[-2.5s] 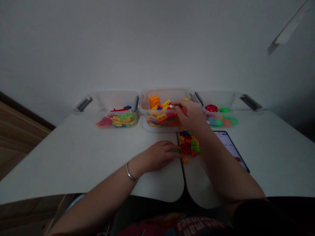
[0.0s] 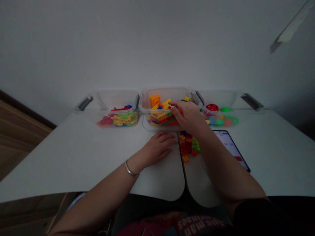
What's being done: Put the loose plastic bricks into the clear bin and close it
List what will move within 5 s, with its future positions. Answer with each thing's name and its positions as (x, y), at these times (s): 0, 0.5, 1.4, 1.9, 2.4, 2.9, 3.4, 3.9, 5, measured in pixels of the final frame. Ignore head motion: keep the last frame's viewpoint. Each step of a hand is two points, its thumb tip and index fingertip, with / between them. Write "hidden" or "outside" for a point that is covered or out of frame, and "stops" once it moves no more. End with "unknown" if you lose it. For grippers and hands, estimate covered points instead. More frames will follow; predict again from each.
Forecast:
light orange brick: (186, 158) (187, 158) (170, 131) (166, 129) hidden hidden hidden hidden hidden
left hand: (171, 150)/(178, 145) (187, 164)/(192, 154) (170, 132)/(169, 128) (165, 130)/(167, 124) (166, 131)/(162, 129) (164, 129)/(161, 127) (162, 128)/(161, 123) (162, 126)/(162, 121) (161, 128)/(161, 127)
right hand: (171, 107)/(168, 105) (174, 106)/(171, 102) (169, 123)/(161, 125) (166, 133)/(158, 132) (180, 106)/(169, 104) (174, 115)/(167, 102) (164, 128)/(156, 123) (163, 130)/(154, 125) (174, 113)/(166, 107)

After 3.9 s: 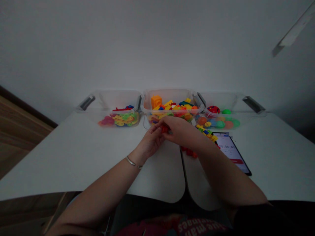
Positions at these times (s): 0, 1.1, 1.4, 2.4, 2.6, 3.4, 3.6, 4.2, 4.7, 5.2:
small red brick: (184, 149) (184, 149) (184, 149) (184, 146) (178, 138) (173, 128) (184, 105) hidden hidden hidden
left hand: (164, 127)/(164, 123) (163, 130)/(163, 129) (175, 148)/(183, 144) (183, 150)/(189, 145) (178, 141)/(179, 132) (168, 132)/(168, 127) (167, 131)/(166, 127) (168, 133)/(168, 128) (179, 151)/(187, 143) (183, 155)/(189, 143)
right hand: (164, 132)/(156, 127) (176, 115)/(168, 109) (180, 114)/(170, 106) (185, 107)/(178, 102) (180, 114)/(174, 112) (175, 129)/(173, 127) (186, 109)/(181, 106) (179, 110)/(176, 110) (186, 111)/(179, 106) (188, 107)/(183, 106)

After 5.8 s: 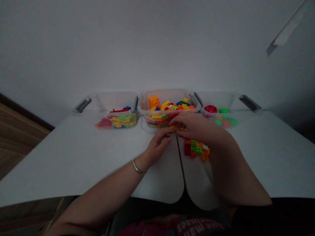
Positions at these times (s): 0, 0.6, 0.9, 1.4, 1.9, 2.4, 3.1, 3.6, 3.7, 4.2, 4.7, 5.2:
small yellow brick: (173, 128) (175, 119) (189, 102) hidden hidden hidden hidden hidden hidden hidden hidden hidden
dark red brick: (188, 144) (188, 144) (188, 144) (188, 144) (188, 144) (188, 144) hidden hidden hidden (172, 127) (166, 124) (169, 118)
red square brick: (187, 151) (187, 151) (187, 151) (187, 151) (187, 151) (187, 151) hidden hidden hidden (167, 130) (161, 127) (161, 129)
left hand: (171, 139)/(175, 132) (170, 142)/(172, 125) (172, 142)/(177, 130) (175, 148)/(183, 141) (177, 150)/(186, 142) (178, 150)/(187, 141) (189, 155)/(192, 151) (185, 153)/(188, 151) (183, 149)/(185, 145) (167, 129)/(168, 126) (159, 125)/(161, 123) (158, 125)/(160, 123)
right hand: (176, 131)/(170, 127) (175, 122)/(170, 117) (189, 104)/(184, 99) (183, 108)/(178, 107) (181, 111)/(174, 108) (186, 110)/(176, 106) (179, 130)/(173, 130) (180, 133)/(173, 131) (181, 132)/(174, 130) (177, 129)/(171, 127) (170, 127)/(163, 123) (171, 121)/(166, 114)

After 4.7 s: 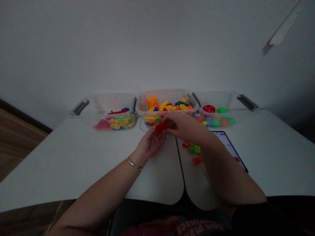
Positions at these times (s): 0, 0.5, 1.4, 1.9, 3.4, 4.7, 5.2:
dark red brick: (164, 126) (167, 120) hidden hidden hidden hidden hidden
dark orange brick: (186, 144) (186, 144) (186, 144) (186, 144) (186, 144) (181, 144) (164, 128)
left hand: (157, 126)/(158, 125) (156, 127)/(158, 125) (159, 127)/(159, 126) (160, 127)/(160, 124) (175, 147)/(180, 142) (179, 150)/(184, 145) (164, 131)/(163, 129)
right hand: (168, 129)/(161, 124) (169, 123)/(164, 116) (183, 108)/(181, 112) (171, 119)/(166, 116) (169, 114)/(165, 109) (174, 110)/(166, 108) (166, 121)/(165, 122)

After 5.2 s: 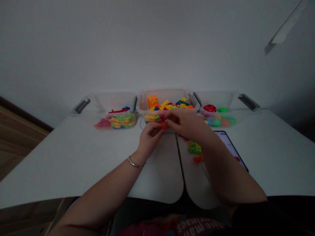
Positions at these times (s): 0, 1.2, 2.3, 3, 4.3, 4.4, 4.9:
small blue brick: (182, 134) (182, 134) (182, 134) (181, 136) (170, 107) (168, 111) hidden
left hand: (165, 130)/(163, 128) (166, 134)/(171, 135) (166, 143)/(168, 139) (166, 146)/(168, 140) stops
right hand: (167, 120)/(165, 120) (174, 108)/(171, 109) (187, 123)/(184, 122) (182, 137)/(185, 135) (174, 106)/(170, 106) (171, 109)/(168, 109) (176, 113)/(169, 109)

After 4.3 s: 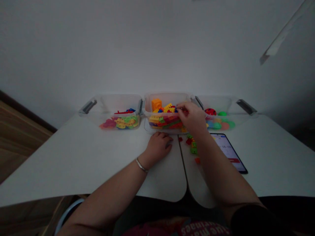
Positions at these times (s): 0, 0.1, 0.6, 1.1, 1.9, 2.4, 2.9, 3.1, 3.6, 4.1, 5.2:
right hand: (180, 109)/(176, 109) (177, 112)/(174, 112) (182, 116)/(175, 112) (183, 135)/(182, 136) (182, 136)/(179, 136) (192, 106)/(190, 107) (191, 109)/(189, 112) (201, 108)/(198, 108) (191, 141)/(191, 139) (185, 143)/(185, 141) (176, 122)/(174, 111)

